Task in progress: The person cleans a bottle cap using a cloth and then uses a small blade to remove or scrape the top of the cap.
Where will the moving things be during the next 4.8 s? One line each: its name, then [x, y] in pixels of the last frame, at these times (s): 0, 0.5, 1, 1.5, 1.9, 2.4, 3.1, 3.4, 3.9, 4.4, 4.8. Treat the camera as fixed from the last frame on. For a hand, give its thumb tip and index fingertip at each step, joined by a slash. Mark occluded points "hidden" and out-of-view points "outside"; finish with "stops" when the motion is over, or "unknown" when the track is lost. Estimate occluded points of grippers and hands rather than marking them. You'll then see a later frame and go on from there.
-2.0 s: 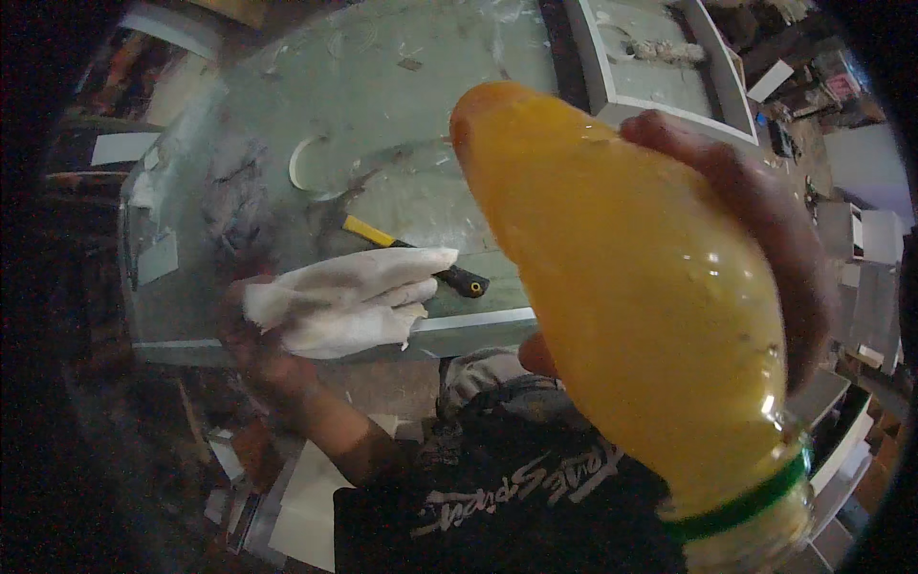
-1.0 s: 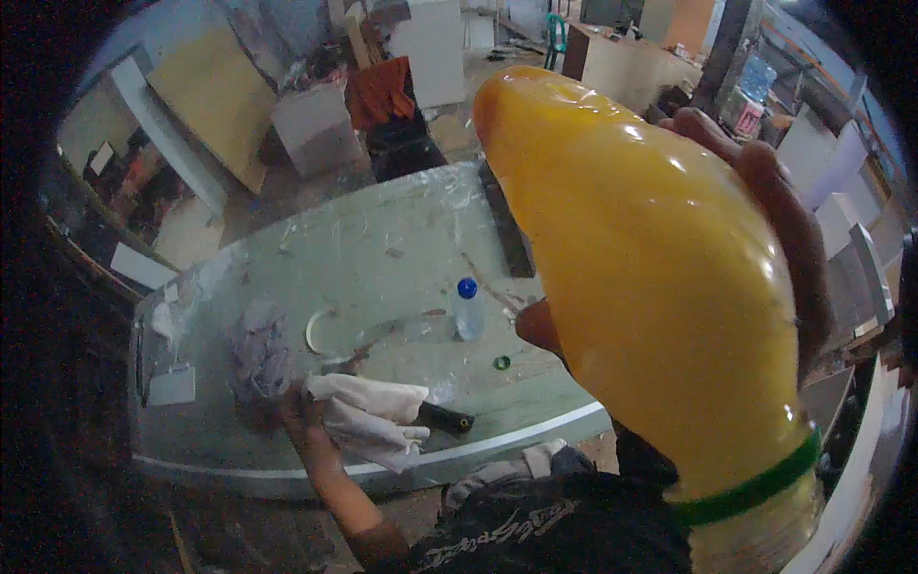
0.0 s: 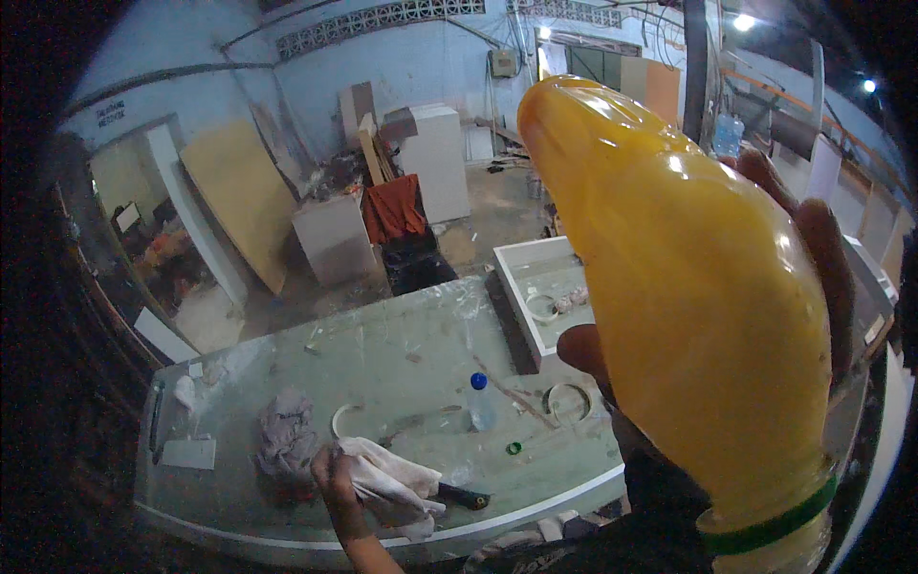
small plastic bottle of yellow liquid: [696, 294] [720, 266] [570, 323] [438, 417] [442, 415] [442, 415] [442, 415] [442, 415] [442, 415] hidden hidden
stained white cloth: [393, 485] [395, 477] [390, 484] [398, 471] [414, 464] [413, 451] [435, 469] [430, 447] [436, 466] [440, 457] [450, 458]
left hand: [340, 453]/[336, 447] [347, 441]/[350, 440] [342, 457]/[341, 454] [378, 448]/[371, 436] [390, 438]/[383, 429] [383, 418]/[373, 419] [414, 453]/[406, 440] [382, 427]/[380, 432] [418, 446]/[412, 446] [417, 403]/[417, 414] [443, 407]/[430, 389]
right hand: [549, 397]/[601, 230] [549, 381]/[593, 219] [515, 383]/[534, 255] [441, 433]/[442, 401] [443, 438]/[452, 397] [457, 429]/[457, 431] [429, 447]/[439, 461] [450, 433]/[461, 438] [448, 446]/[458, 446] [441, 396]/[450, 415] [439, 400]/[447, 418]

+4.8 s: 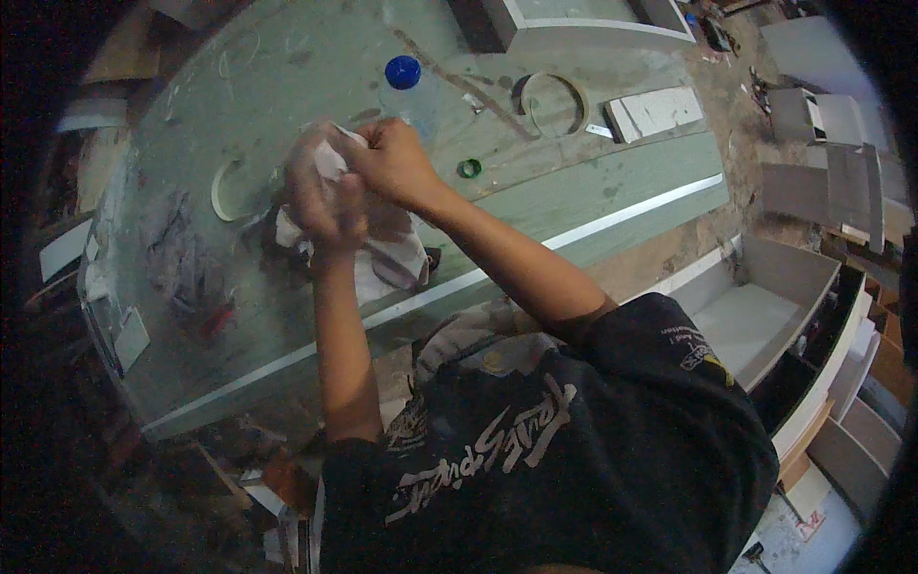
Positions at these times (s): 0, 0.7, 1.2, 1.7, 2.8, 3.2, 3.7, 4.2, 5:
stained white cloth: [373, 237] [368, 237] [367, 233] [369, 236] [365, 238] [340, 244] [344, 242] [349, 241] [349, 235]
green bottle cap with open top: [469, 168] [469, 168] [469, 168] [469, 168] [341, 154] [341, 158] hidden hidden hidden
left hand: [344, 164]/[316, 132] [378, 145]/[349, 137] [382, 145]/[365, 141] [382, 143]/[366, 140] [378, 145]/[363, 141] [379, 140]/[362, 128] [388, 139]/[364, 131] [387, 135]/[359, 124] [387, 134]/[356, 120]
right hand: [338, 138]/[358, 159] [383, 153]/[386, 163] [383, 166]/[389, 163] [383, 168]/[390, 157] [359, 170]/[326, 135] [353, 167]/[315, 144] [331, 198]/[291, 197] [306, 160]/[312, 140] [348, 169]/[357, 153]

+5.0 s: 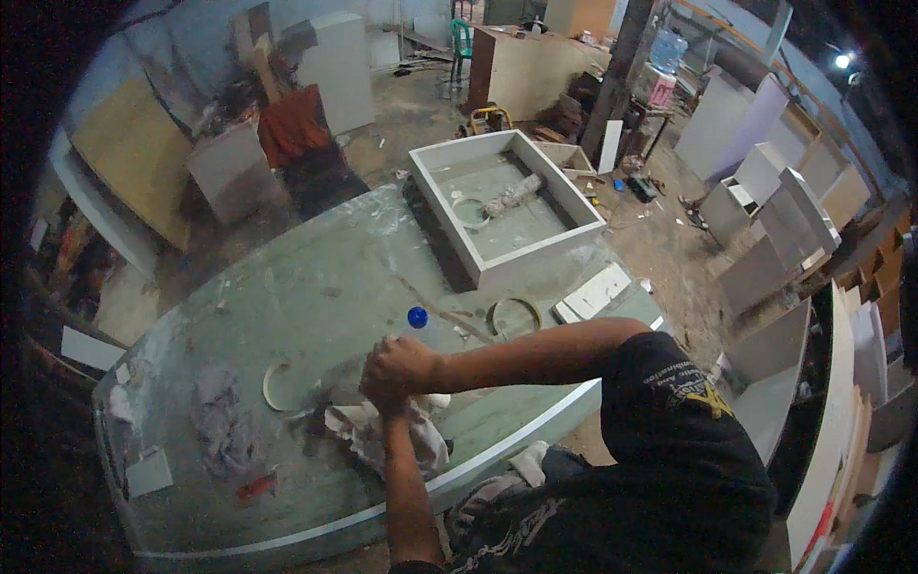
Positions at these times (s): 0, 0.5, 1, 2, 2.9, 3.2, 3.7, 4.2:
left hand: [403, 357]/[380, 347] [397, 360]/[379, 352] [397, 363]/[380, 355] [406, 367]/[389, 361] [420, 371]/[398, 363] [409, 368]/[390, 362] [409, 361]/[396, 357] [423, 374]/[404, 361]
right hand: [381, 380]/[385, 369] [376, 380]/[368, 364] [373, 381]/[377, 367] [379, 387]/[378, 373] [400, 390]/[390, 369] [403, 385]/[389, 366] [403, 380]/[390, 363] [409, 381]/[387, 371]

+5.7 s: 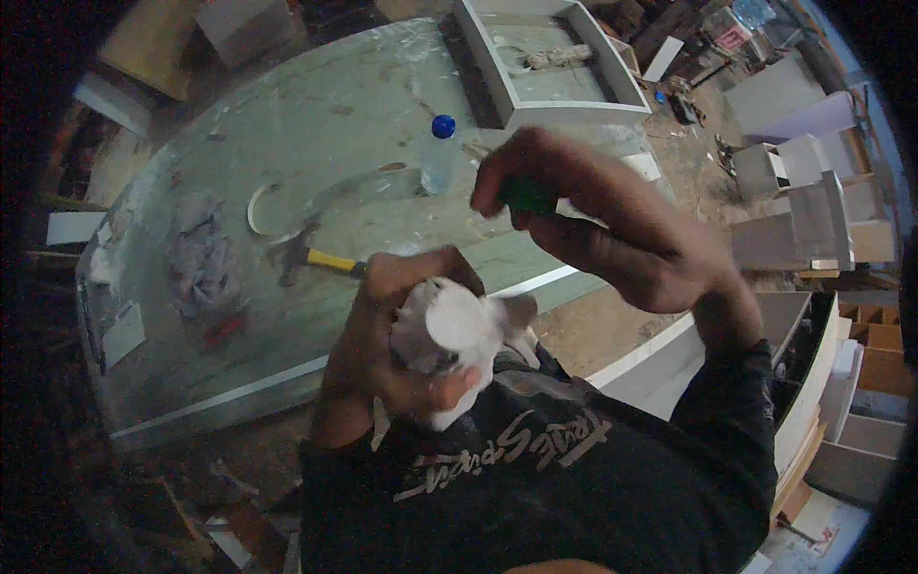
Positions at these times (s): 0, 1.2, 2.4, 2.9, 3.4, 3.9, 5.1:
stained white cloth: [456, 342] [427, 281] [432, 291] [435, 289] [433, 288] [436, 290] [447, 297]
green bottle cap with open top: [526, 197] hidden hidden [411, 192] [411, 196] [411, 200] hidden
left hand: [482, 367]/[460, 277] [414, 231]/[391, 203] [428, 209]/[419, 204] [436, 210]/[418, 199] [440, 212]/[424, 192] [448, 204]/[426, 188] [463, 211]/[449, 196]
right hand: [537, 249]/[501, 212] [415, 207]/[417, 211] [428, 220]/[428, 218] [420, 203]/[396, 177] [420, 201]/[395, 204] [427, 205]/[418, 194] [441, 206]/[439, 191]

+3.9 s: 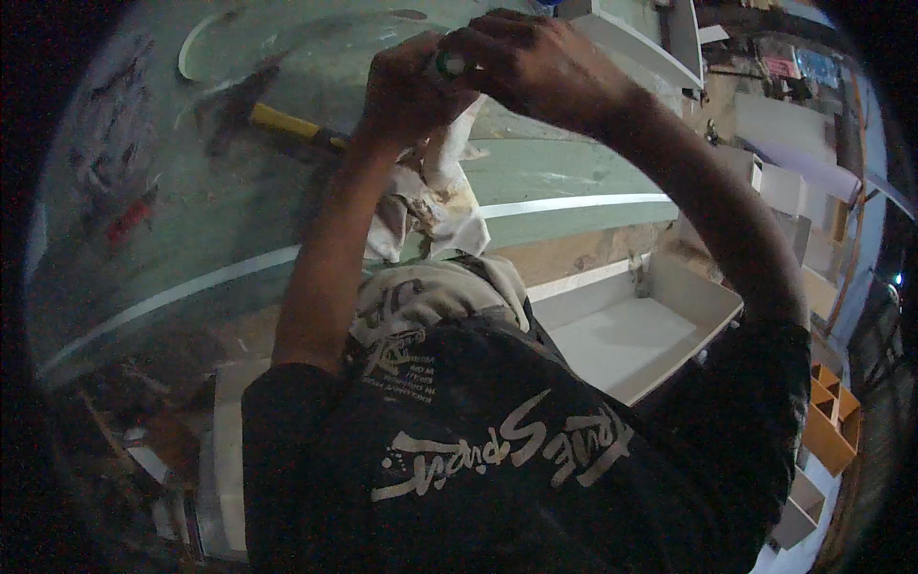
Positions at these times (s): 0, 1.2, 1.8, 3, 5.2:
green bottle cap with open top: [450, 63] hidden [503, 82] [472, 75] hidden
left hand: [485, 85]/[462, 55] [491, 99]/[478, 75] [508, 101]/[491, 75] [480, 100]/[478, 71] [477, 73]/[462, 56]
right hand: [473, 78]/[465, 59] [476, 84]/[480, 65] [518, 79]/[533, 73] [464, 84]/[486, 60] [450, 51]/[483, 51]

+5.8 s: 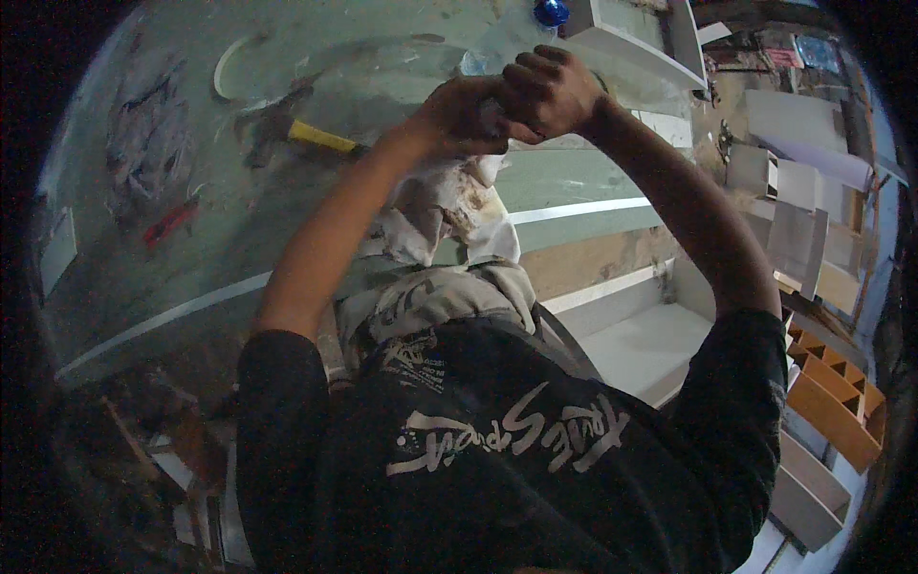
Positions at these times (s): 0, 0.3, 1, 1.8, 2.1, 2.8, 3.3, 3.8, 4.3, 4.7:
stained white cloth: [452, 208] [467, 207] [552, 254] [566, 238] [576, 243] [573, 231] [588, 205] [598, 238] [567, 198] [448, 156]
green bottle cap with open top: hidden hidden [548, 205] [579, 244] [602, 252] [615, 250] [645, 232] [639, 253] [638, 201] [348, 35]
left hand: [503, 144]/[509, 109] [519, 108]/[505, 84] [584, 270]/[564, 202] [585, 235]/[603, 184] [588, 231]/[616, 190] [568, 213]/[564, 162] [591, 212]/[591, 176] [616, 239]/[608, 170] [586, 194]/[543, 118] [397, 65]/[359, 40]
right hand: [499, 117]/[501, 85] [497, 84]/[516, 78] [587, 303]/[620, 155] [536, 229]/[561, 249] [564, 243]/[571, 250] [569, 235]/[599, 258] [594, 250]/[624, 247] [588, 239]/[598, 242] [609, 153]/[603, 175] [600, 159]/[622, 134]

